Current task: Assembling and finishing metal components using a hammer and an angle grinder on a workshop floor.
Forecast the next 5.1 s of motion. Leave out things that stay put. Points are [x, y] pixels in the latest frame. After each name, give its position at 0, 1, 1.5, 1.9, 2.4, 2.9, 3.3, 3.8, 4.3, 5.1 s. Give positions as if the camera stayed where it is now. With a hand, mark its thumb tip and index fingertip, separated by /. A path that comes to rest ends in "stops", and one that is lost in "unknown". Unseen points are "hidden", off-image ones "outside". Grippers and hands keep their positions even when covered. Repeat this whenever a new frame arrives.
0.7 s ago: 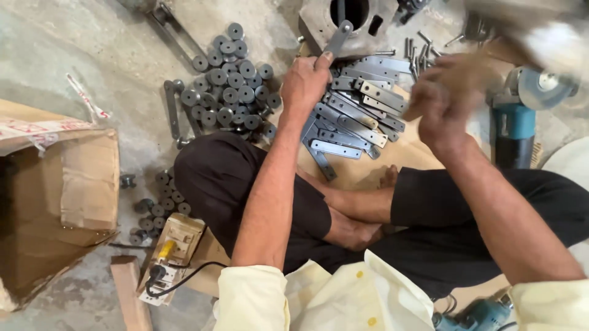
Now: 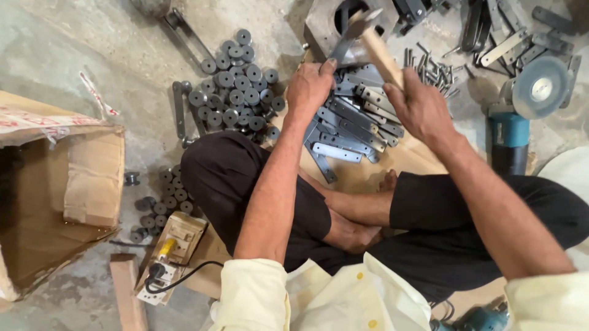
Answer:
wooden-handled hammer: [380, 55] [404, 117] [425, 121] stops
flat metal strip with pin: [339, 51] [270, 23] outside [343, 23] [350, 48] [331, 57] [331, 48] [333, 47] [330, 45] [325, 50]
round metal roller: hidden hidden hidden [384, 18] [370, 26] [345, 31] [345, 30] [348, 30] [343, 27] hidden
flat metal strip with holes: hidden hidden hidden hidden hidden hidden hidden hidden [413, 62] [350, 55]
left hand: [331, 62]/[329, 85] [258, 4]/[272, 14] outside/[291, 8] outside/[337, 55] [351, 24]/[343, 69] [326, 51]/[334, 71] [326, 53]/[328, 71] stops
right hand: [393, 82]/[404, 89] [383, 129]/[390, 115] [265, 119]/[263, 108] [398, 26]/[390, 9] [384, 33]/[380, 14] [347, 35]/[359, 14] [366, 91]/[371, 74] [345, 108]/[349, 94] [387, 82]/[398, 55] [346, 47]/[347, 60]

